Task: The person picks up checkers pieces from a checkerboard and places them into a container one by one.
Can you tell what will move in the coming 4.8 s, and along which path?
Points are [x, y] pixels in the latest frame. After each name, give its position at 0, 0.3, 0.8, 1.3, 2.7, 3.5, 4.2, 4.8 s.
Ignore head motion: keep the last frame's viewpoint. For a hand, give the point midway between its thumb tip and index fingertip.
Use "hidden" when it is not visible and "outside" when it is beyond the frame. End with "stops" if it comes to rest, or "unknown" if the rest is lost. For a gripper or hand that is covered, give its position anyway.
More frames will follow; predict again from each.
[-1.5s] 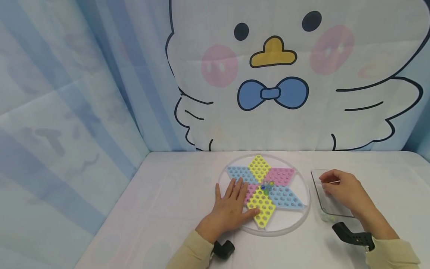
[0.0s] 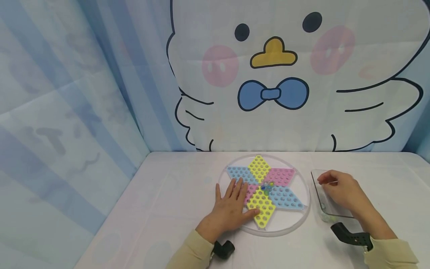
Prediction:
right hand: [321, 182] [319, 174] [311, 168] [295, 173] [275, 179] [272, 182] [272, 181] [276, 176]

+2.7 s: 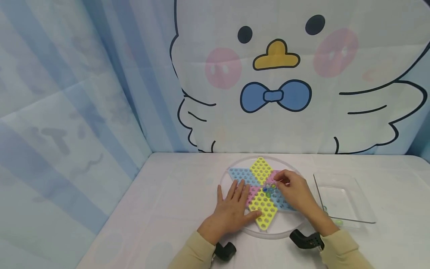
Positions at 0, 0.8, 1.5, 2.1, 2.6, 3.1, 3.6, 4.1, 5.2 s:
yellow glass marble: [273, 187] [273, 186] [273, 185] [278, 180] [288, 178] [303, 177] [316, 176] [326, 180] [322, 192]
right hand: [277, 180] [274, 183] [274, 183] [278, 178] [288, 176] [304, 175] [315, 173] [324, 176] [322, 188]

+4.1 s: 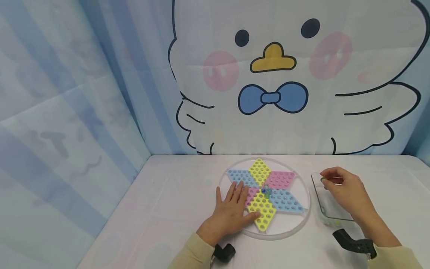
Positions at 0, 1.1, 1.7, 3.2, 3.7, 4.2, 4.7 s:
yellow glass marble: [323, 180] [320, 192] [322, 204] stops
right hand: [321, 176] [319, 188] [317, 176] [275, 181] [271, 186] stops

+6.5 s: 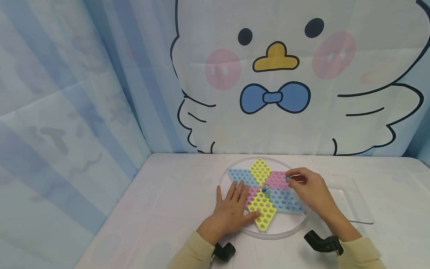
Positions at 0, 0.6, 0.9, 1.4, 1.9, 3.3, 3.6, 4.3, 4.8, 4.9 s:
light blue glass marble: [288, 179] [303, 175] [311, 174] [324, 175] [328, 181] [323, 203] stops
right hand: [287, 176] [302, 171] [308, 170] [320, 170] [326, 178] [324, 188] [323, 183] [315, 173] [299, 174] [296, 174]

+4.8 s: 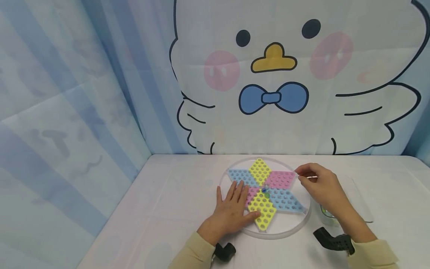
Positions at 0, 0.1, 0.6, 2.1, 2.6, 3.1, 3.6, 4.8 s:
green glass marble: [267, 195] [267, 195] [267, 195] [267, 195] [266, 194] [269, 189] [282, 179] [309, 169]
right hand: [299, 173] [295, 174] [279, 181] [266, 195] [266, 194] [269, 190] [283, 178] [310, 166]

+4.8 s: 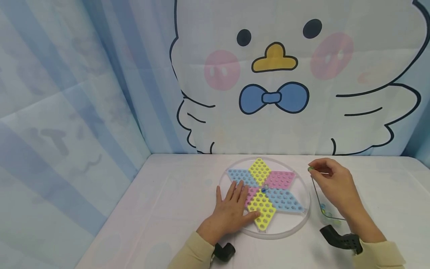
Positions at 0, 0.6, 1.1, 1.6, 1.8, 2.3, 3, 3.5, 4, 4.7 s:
green glass marble: [310, 169] [322, 171] [325, 178] [325, 186] [324, 189] [322, 204] stops
right hand: [311, 166] [322, 167] [323, 175] [323, 183] [323, 187] [321, 188] [317, 172] [304, 170] [284, 176] [268, 181]

